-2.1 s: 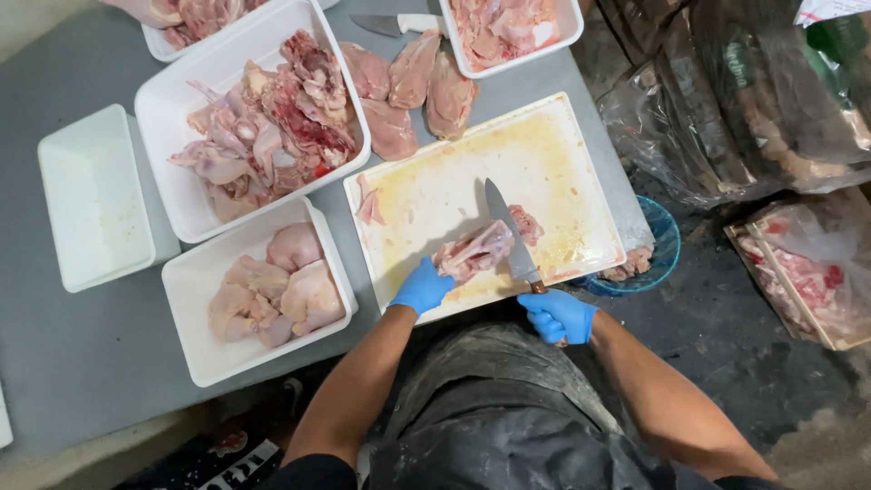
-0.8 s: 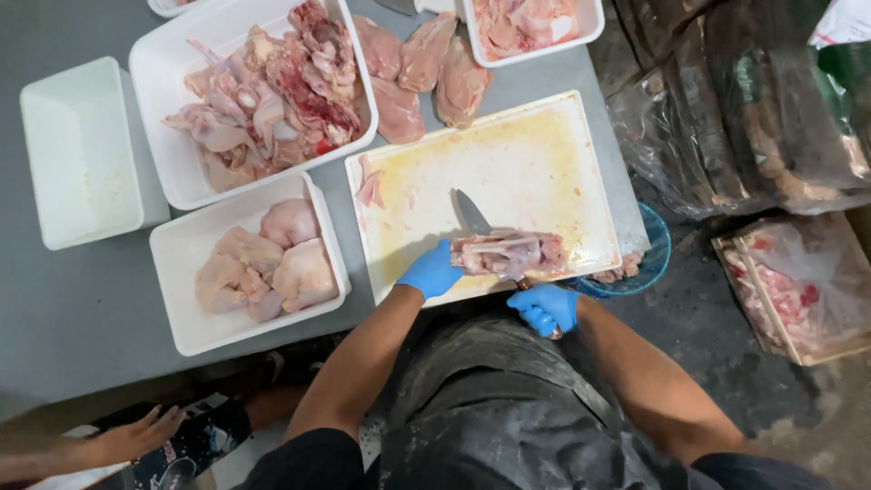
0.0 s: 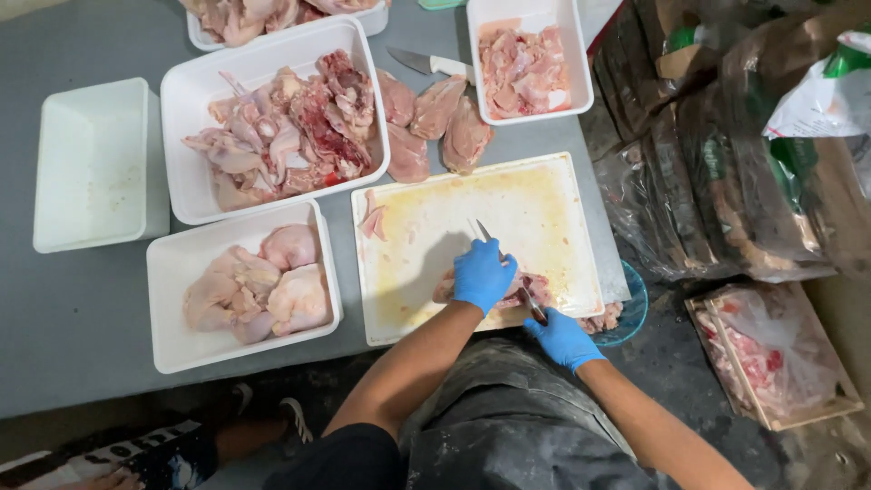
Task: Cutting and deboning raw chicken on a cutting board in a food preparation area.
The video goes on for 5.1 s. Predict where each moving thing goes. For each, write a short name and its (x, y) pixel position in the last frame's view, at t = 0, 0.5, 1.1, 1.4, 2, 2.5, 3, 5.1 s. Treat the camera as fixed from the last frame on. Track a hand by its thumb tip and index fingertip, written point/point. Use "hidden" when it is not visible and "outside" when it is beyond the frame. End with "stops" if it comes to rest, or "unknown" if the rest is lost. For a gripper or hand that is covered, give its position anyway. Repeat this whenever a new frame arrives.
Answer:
large knife with dark wooden handle: (517, 279) (521, 264) (542, 234) (552, 233) (503, 308) (500, 300) (486, 301) hidden
raw chicken carcass: (510, 289) (497, 274) (535, 219) stops
small bony chicken piece: hidden (445, 230) (437, 227) (437, 226) (449, 263) (448, 261) (448, 257) hidden
left hand: (506, 256)/(493, 257) (420, 212)/(425, 215) (423, 282)/(426, 262) (470, 252)/(454, 238) (454, 280)/(442, 275) (455, 273)/(444, 283) (455, 268)/(448, 278) (411, 255)/(411, 251)
right hand: (525, 318)/(541, 322) (529, 306)/(550, 306) (544, 281)/(566, 284) (553, 279)/(575, 282) (523, 349)/(538, 345) (522, 346)/(537, 345) (499, 336)/(513, 335) unknown

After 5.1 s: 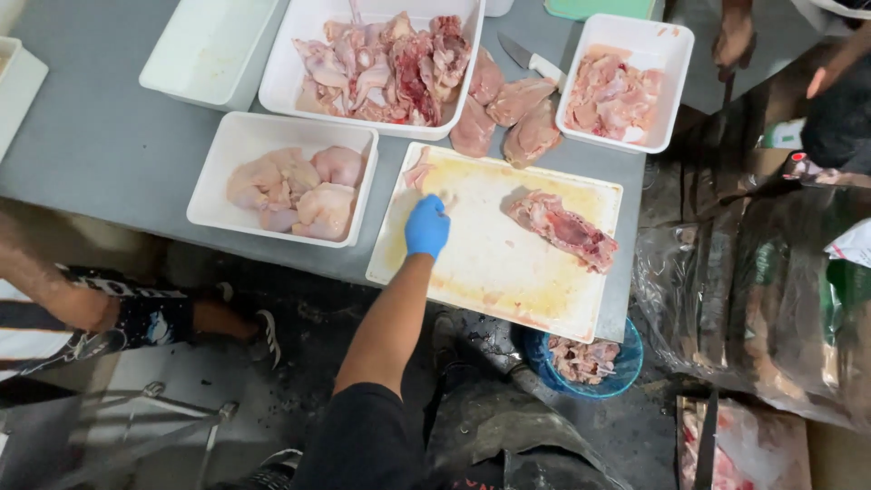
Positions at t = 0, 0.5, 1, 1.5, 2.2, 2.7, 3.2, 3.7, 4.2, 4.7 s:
large knife with dark wooden handle: hidden hidden outside (648, 429) (624, 309) (610, 289) (607, 283) (609, 308) (588, 353) (583, 347)
raw chicken carcass: (562, 230) (571, 234) (570, 235) (563, 248) (548, 268) (550, 268) (549, 268) (549, 265) (555, 265) (561, 261)
left hand: (440, 213)/(441, 210) (556, 230)/(561, 221) (558, 254)/(554, 225) (532, 261)/(537, 243) (515, 283)/(521, 264) (519, 286)/(525, 267) (515, 282)/(523, 269) (514, 280)/(521, 266) (525, 280)/(524, 256) (534, 286)/(530, 264)

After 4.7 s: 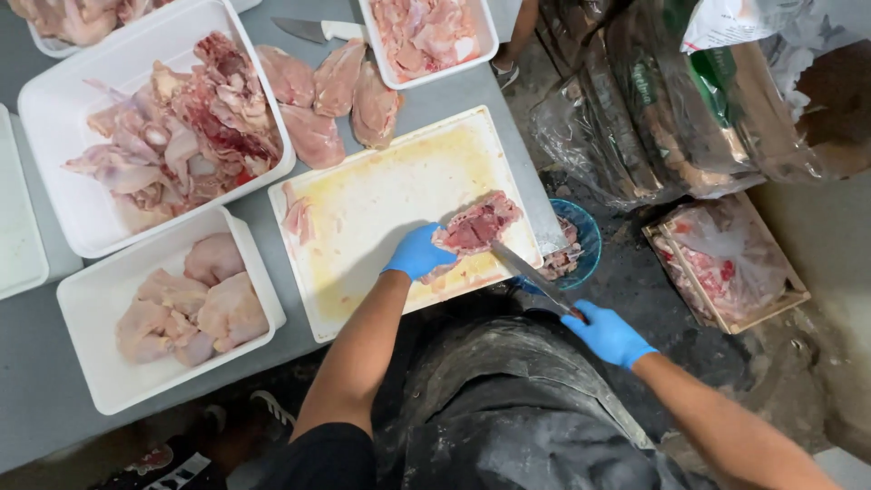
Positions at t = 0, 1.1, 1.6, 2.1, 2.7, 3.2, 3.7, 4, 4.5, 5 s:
large knife with dark wooden handle: (539, 282) (528, 291) (529, 293) (520, 289) (525, 296) (531, 287) (523, 281) (524, 281) (522, 278) (486, 259)
raw chicken carcass: (472, 229) (471, 233) (494, 227) (463, 247) (474, 263) (481, 229) (465, 237) (465, 239) (445, 235) (444, 254)
left hand: (464, 265)/(450, 243) (454, 248)/(453, 220) (488, 242)/(492, 238) (483, 233)/(490, 219) (535, 216)/(546, 193) (456, 260)/(474, 238) (431, 282)/(432, 261) (432, 283)/(422, 265) (402, 279)/(410, 263) (408, 264)/(412, 258)
right hand: (564, 320)/(572, 316) (552, 333)/(563, 327) (547, 333)/(557, 333) (542, 333)/(552, 334) (542, 337)/(551, 338) (554, 331)/(567, 326) (547, 324)/(558, 323) (544, 323)/(556, 320) (555, 322)/(568, 312) (534, 281)/(546, 272)

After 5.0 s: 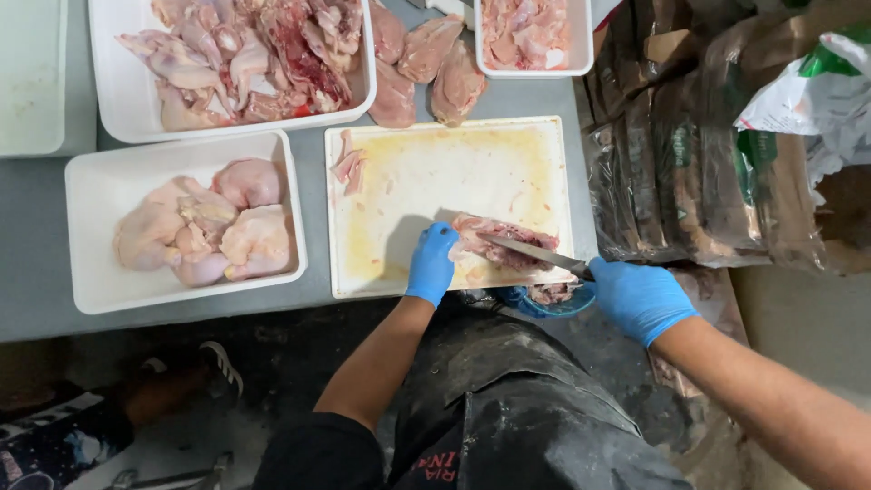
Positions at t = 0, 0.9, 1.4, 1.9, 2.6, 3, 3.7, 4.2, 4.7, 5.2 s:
large knife with dark wooden handle: (547, 256) (548, 229) (570, 261) (552, 288) (550, 264) (538, 241) (539, 221) (499, 283) (504, 280) (506, 279)
raw chicken carcass: (501, 242) (499, 253) (512, 266) (479, 233) (470, 221) (458, 205) (467, 187) (483, 184) stops
left hand: (450, 246)/(457, 240) (454, 256)/(457, 251) (462, 254)/(479, 249) (433, 239)/(441, 224) (439, 248)/(430, 233) (415, 237)/(411, 222) (450, 227)/(440, 219) (467, 237)/(460, 261) (476, 245)/(467, 259) (466, 237)/(462, 252)
right hand: (593, 287)/(603, 283) (572, 215)/(612, 216) (612, 271)/(630, 290) (589, 311)/(586, 310) (580, 284)/(580, 285) (566, 264)/(568, 264) (554, 253)/(568, 257) (515, 337)/(521, 348) (505, 322)/(516, 335) (511, 316)/(515, 330)

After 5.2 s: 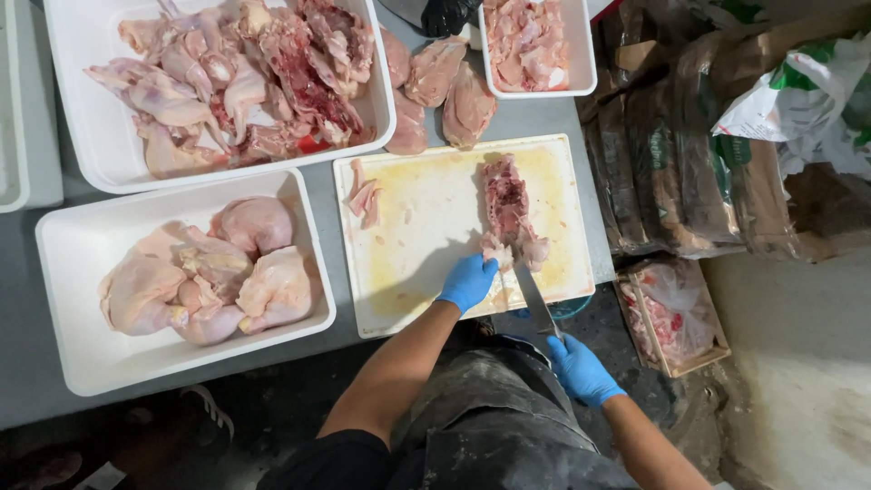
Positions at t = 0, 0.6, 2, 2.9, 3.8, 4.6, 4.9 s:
large knife with dark wooden handle: (536, 299) (519, 278) (489, 276) (656, 344) (654, 327) (522, 271) (512, 287)
raw chicken carcass: (508, 211) (476, 214) (458, 227) (542, 212) (478, 196) (500, 261) (503, 265)
left hand: (495, 261)/(487, 275) (477, 269)/(468, 282) (461, 270)/(457, 282) (625, 315)/(606, 318) (503, 256)/(508, 254) (456, 244)/(452, 251) (453, 264)/(446, 267)
right hand: (548, 337)/(550, 349) (537, 307)/(546, 309) (502, 292)/(512, 291) (650, 384)/(647, 399) (647, 355)/(650, 355) (562, 315)/(559, 298) (547, 324)/(552, 310)

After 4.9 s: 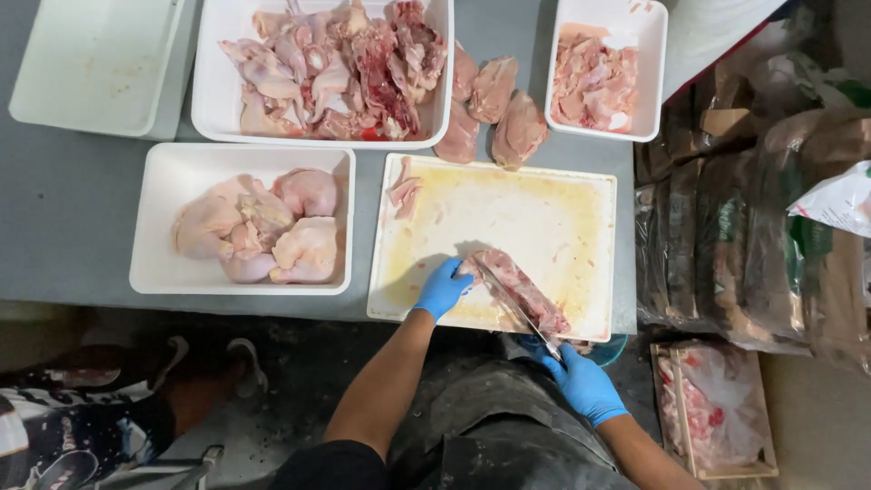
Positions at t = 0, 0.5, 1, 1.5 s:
large knife with dark wooden handle: (521, 313) (515, 314) (480, 283) (488, 297)
right hand: (546, 358)/(557, 347) (536, 354)/(548, 349) (492, 324)/(511, 331) (505, 336)/(524, 342)

